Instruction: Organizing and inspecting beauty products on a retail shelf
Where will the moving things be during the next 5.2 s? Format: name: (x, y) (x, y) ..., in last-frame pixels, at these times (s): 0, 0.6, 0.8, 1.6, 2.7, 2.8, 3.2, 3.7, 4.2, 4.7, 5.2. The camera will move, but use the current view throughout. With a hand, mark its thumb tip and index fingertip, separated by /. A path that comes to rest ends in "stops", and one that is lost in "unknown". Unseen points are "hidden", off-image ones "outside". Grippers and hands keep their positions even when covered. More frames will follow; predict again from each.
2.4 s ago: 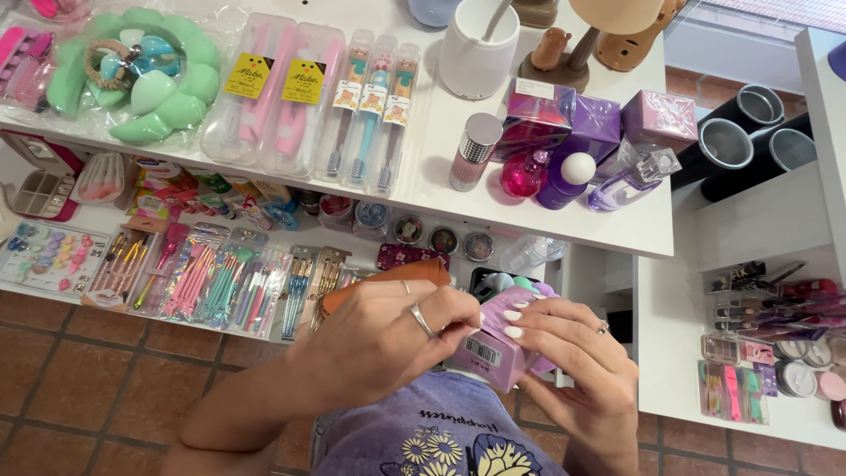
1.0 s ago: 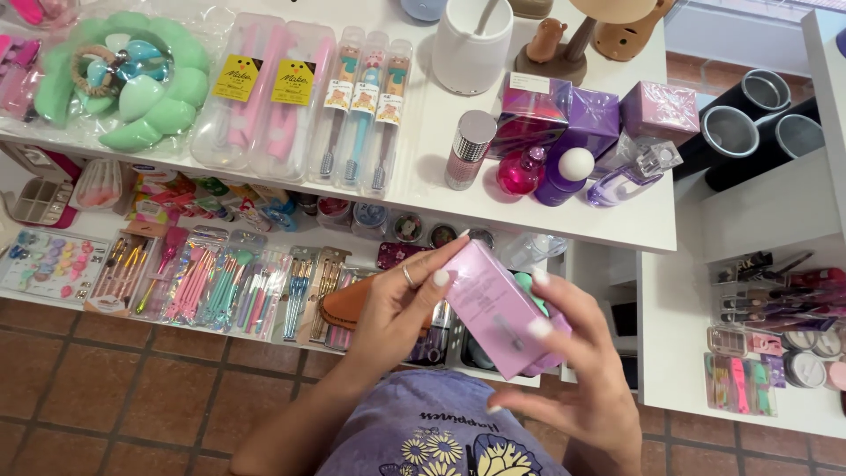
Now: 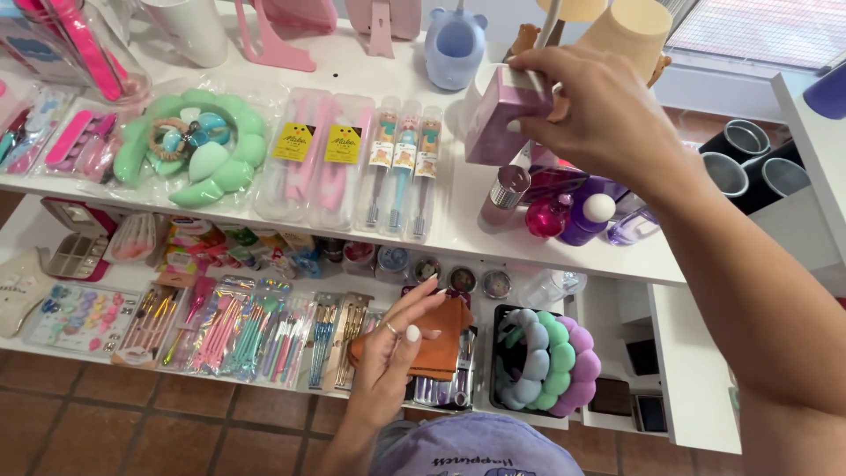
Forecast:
plain lilac-pink perfume box: (506, 116) (500, 150) (502, 150) (512, 143) (508, 141) (502, 140) (486, 141) (484, 140) hidden hidden hidden
slim perfume bottle with silver cap: (504, 198) (504, 198) (504, 198) (504, 198) (510, 197) (507, 198) (493, 198) (491, 212) stops
round hot-pink perfume bottle: (545, 217) (545, 217) (545, 217) (545, 217) (545, 217) (545, 217) (545, 217) (545, 217) (551, 219) (542, 216) (528, 212)
left hand: (416, 331)/(443, 298) (453, 321)/(453, 286) (474, 276)/(472, 248) (435, 235)/(449, 228) (490, 159)/(482, 125) (488, 159)/(479, 129) (469, 159)/(460, 128) (468, 160)/(458, 119) (539, 183)/(541, 135) (532, 174)/(540, 134) (535, 173)/(543, 128)
right hand: (526, 127)/(515, 67) (514, 164)/(499, 117) (511, 163)/(500, 117) (587, 149)/(571, 91) (514, 204)/(518, 162) (508, 204)/(513, 165) (492, 205)/(495, 165) (555, 213)/(581, 164) (555, 247)/(576, 196) (534, 234)/(559, 186) (543, 249)/(586, 189)

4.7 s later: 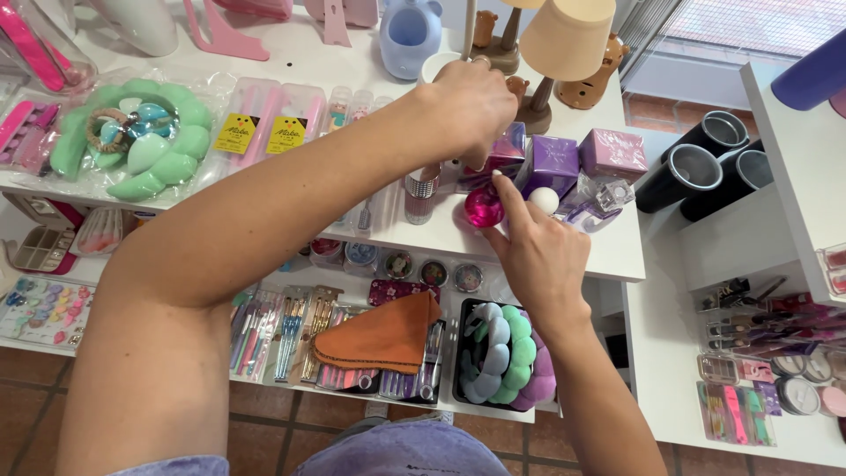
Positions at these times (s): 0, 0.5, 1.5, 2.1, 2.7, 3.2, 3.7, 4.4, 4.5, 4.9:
magenta perfume box: (500, 151) (493, 151) (490, 166) stops
clear lilac perfume bottle with square cap: (598, 208) (598, 208) (598, 208) (598, 208) (590, 210) (590, 224) (585, 218) stops
left hand: (479, 163)/(488, 122) (479, 163)/(489, 116) (526, 174)/(531, 138) (529, 167)/(535, 131) (592, 169)/(578, 145) (588, 160)/(583, 141) (591, 165)/(590, 140) (599, 171)/(588, 141) (599, 175)/(587, 140) (620, 204)/(616, 190)
right hand: (479, 225)/(500, 175) (487, 241)/(524, 179) (513, 228)/(547, 186) (525, 235)/(579, 194) (564, 219)/(627, 203) (581, 242)/(597, 217) (560, 238)/(599, 213) (560, 236)/(591, 212) (559, 236)/(590, 212) (610, 279)/(642, 269)

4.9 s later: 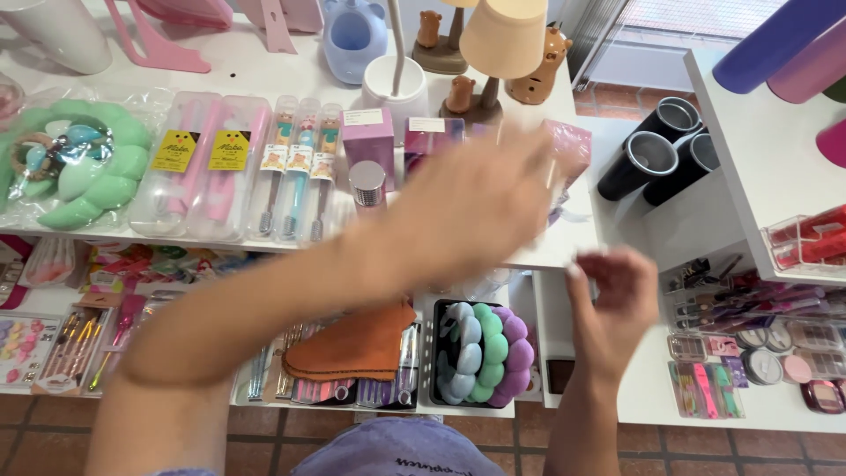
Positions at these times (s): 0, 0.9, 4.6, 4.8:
left hand: (559, 198)/(557, 184) (352, 462)/(395, 419) unknown
right hand: (567, 271)/(596, 259) (425, 359)/(422, 353) outside outside

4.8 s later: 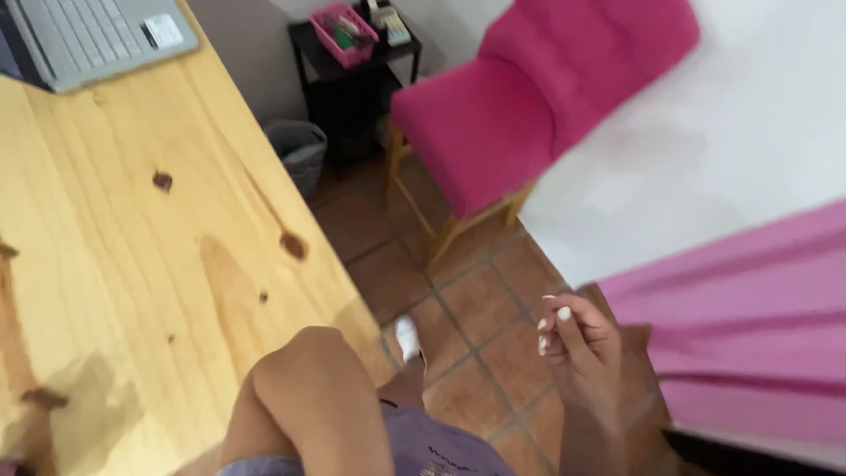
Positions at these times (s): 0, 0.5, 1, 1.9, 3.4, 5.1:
right hand: (559, 315)/(548, 302) (510, 132)/(501, 120) (468, 32)/(461, 32) (450, 31)/(444, 38) (248, 125)/(236, 126) unknown

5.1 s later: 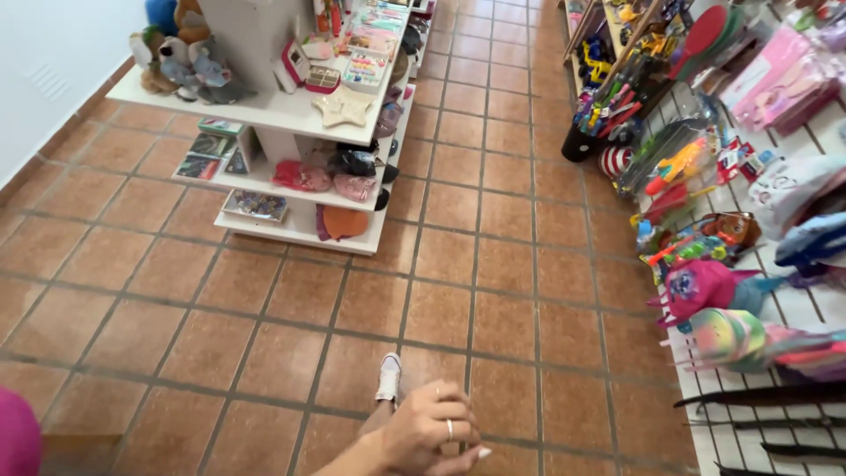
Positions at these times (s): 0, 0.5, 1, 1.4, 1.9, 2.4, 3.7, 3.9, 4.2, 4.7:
left hand: (489, 450)/(476, 443) (490, 151)/(481, 151) (520, 16)/(513, 21) outside outside outside outside outside outside outside

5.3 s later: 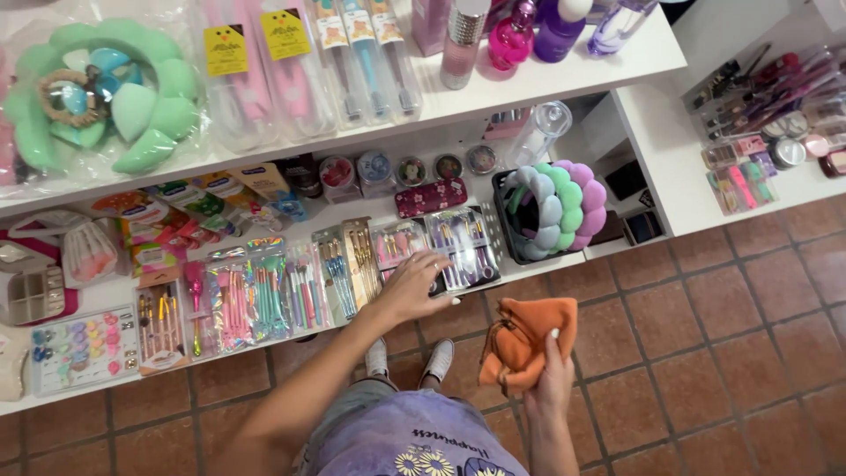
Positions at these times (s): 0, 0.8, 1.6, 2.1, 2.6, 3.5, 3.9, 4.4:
orange cleaning cloth: (526, 341) (501, 354) (467, 250) (439, 239) (500, 247) (509, 365) (511, 356) (502, 364)
purple makeup brush set pack: (463, 249) (491, 300) (444, 335) (400, 282) (461, 313) (463, 325) (453, 320) (445, 323)
left hand: (454, 299)/(454, 263) (472, 320)/(458, 261) (443, 306)/(427, 273) (390, 271)/(397, 248) (450, 300)/(429, 262) (421, 341)/(426, 302) (420, 317)/(422, 285) (419, 290)/(423, 274)
right hand: (553, 331)/(543, 326) (511, 322)/(539, 310) (456, 302)/(468, 253) (415, 305)/(423, 254) (514, 268)/(491, 248) (477, 368)/(481, 345) (474, 364)/(480, 309) (464, 357)/(471, 304)

